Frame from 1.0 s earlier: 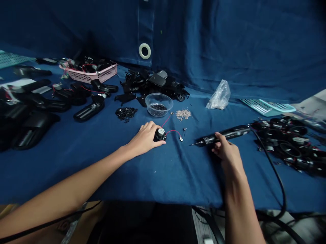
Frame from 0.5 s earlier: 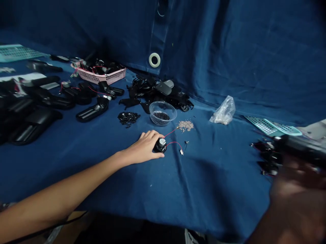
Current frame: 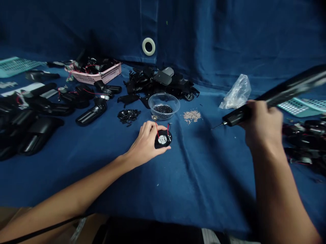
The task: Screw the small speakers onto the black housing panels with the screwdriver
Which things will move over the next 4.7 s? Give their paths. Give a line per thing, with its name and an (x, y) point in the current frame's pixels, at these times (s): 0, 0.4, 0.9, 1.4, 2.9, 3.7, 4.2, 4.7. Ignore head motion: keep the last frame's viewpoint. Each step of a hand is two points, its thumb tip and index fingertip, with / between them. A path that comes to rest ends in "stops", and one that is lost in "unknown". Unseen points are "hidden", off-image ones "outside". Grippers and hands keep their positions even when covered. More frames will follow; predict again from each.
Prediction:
black corded electric screwdriver: (273, 97) (218, 133) (221, 135) stops
small round speaker with wires: (163, 139) (180, 161) (175, 157) (176, 154) stops
black oblong housing panel: hidden hidden hidden (129, 86) (158, 151) (161, 150) (162, 151) (160, 155)
left hand: (168, 147)/(165, 129) (179, 172)/(190, 155) (133, 100)/(129, 94) (130, 88)/(129, 88) (156, 160)/(165, 150) (161, 162)/(170, 153) (160, 162)/(170, 154) (180, 156)/(190, 155)
right hand: (241, 102)/(236, 107) (208, 132)/(226, 121) (212, 145)/(205, 129) (172, 163)/(172, 148) (176, 156)/(175, 145) (177, 155)/(177, 146) (173, 164)/(172, 142) (217, 128)/(232, 127)

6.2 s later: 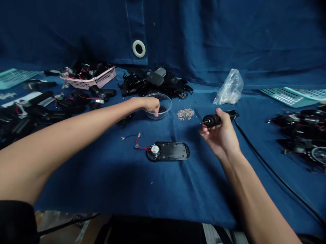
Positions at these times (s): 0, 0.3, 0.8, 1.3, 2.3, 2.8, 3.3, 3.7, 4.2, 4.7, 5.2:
black corded electric screwdriver: (219, 119) (219, 119) (208, 120) (202, 122) (201, 124) (208, 119) (238, 113) (243, 116) (240, 119) hidden (189, 96)
tiny black screw: hidden hidden (183, 128) (180, 129) (175, 131) (178, 133) (182, 135) (185, 137) (185, 139) (178, 150) hidden
left hand: (157, 115)/(156, 115) (158, 110)/(159, 110) (178, 130)/(174, 130) (174, 136)/(171, 134) (169, 134)/(172, 134) (173, 134)/(175, 133) (190, 140)/(195, 138) (182, 144)/(179, 145) (185, 145)/(180, 147) (161, 165)/(166, 143) (163, 165)/(163, 146)
right hand: (217, 108)/(212, 118) (216, 109)/(210, 120) (202, 112)/(194, 120) (194, 115)/(188, 123) (192, 116)/(185, 125) (210, 111)/(192, 118) (288, 100)/(243, 104) (289, 103)/(249, 109) (282, 107)/(243, 111) (268, 39)/(209, 78) (176, 108)/(168, 113)

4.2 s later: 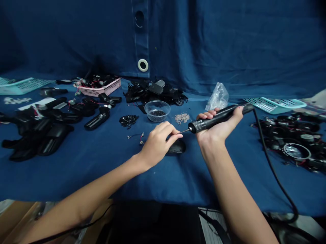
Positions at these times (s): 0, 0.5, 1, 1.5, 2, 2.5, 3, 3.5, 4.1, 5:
black corded electric screwdriver: (220, 117) (197, 73) (162, 100) (158, 102) (156, 104) (154, 106) (156, 105) (160, 104) (162, 105) (156, 104)
black oblong housing panel: (174, 147) (169, 147) (168, 147) stops
left hand: (182, 135)/(178, 138) (163, 158)/(166, 140) (164, 157)/(164, 142) (164, 157)/(164, 140) (165, 157)/(164, 138) stops
right hand: (244, 108)/(220, 111) (214, 73)/(193, 89) (174, 107)/(169, 112) (164, 111)/(164, 115) (159, 115)/(161, 117) (158, 116)/(161, 119) (163, 113)/(163, 117) stops

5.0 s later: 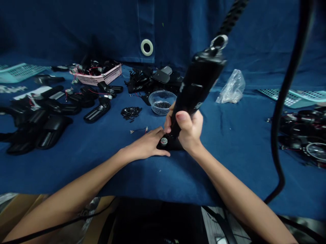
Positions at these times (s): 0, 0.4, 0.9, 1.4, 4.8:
black corded electric screwdriver: (194, 91) (225, 116) (212, 136) stops
black oblong housing panel: (174, 144) (177, 145) (181, 132) (182, 134) hidden
left hand: (171, 155)/(172, 133) (166, 152)/(174, 132) (163, 125)/(167, 125) (169, 133)/(167, 124) (156, 130)/(160, 120)
right hand: (177, 109)/(174, 111) (222, 110)/(223, 112) (210, 130)/(202, 126) (198, 138)/(194, 140) unknown

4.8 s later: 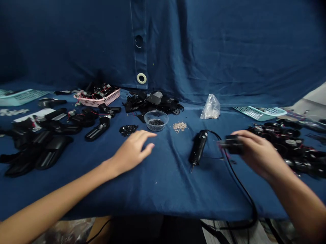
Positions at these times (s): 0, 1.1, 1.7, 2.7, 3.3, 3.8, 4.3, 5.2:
small round speaker with wires: hidden (156, 157) (154, 164) (157, 163) (166, 159) (165, 153) (163, 154) (164, 158)
black oblong housing panel: hidden hidden hidden hidden hidden (141, 113) (142, 126) (146, 167)
left hand: (151, 143)/(154, 135) (159, 165)/(156, 150) (159, 164)/(152, 157) (162, 169)/(162, 154) (143, 122)/(143, 119) (139, 110)/(140, 111) (144, 130)/(142, 131) (150, 176)/(152, 161)

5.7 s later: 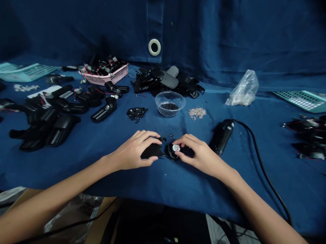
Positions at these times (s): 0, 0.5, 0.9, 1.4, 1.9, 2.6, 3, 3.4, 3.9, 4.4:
black oblong housing panel: (152, 150) (153, 148) (159, 150) stops
left hand: (155, 157)/(160, 144) (158, 156)/(162, 146) (163, 160)/(167, 150) (163, 160)/(168, 149) (162, 160)/(167, 150) (162, 160)/(168, 149) (161, 160)/(168, 149) (162, 160)/(167, 149) (157, 155)/(169, 153) (156, 154)/(169, 154)
right hand: (177, 152)/(174, 147) (176, 152)/(174, 147) (176, 152)/(173, 146) (175, 152)/(173, 146) (172, 164)/(167, 142) (171, 164)/(167, 142) (171, 164)/(167, 142) (173, 160)/(169, 140) (175, 156)/(173, 147) (175, 155)/(172, 147)

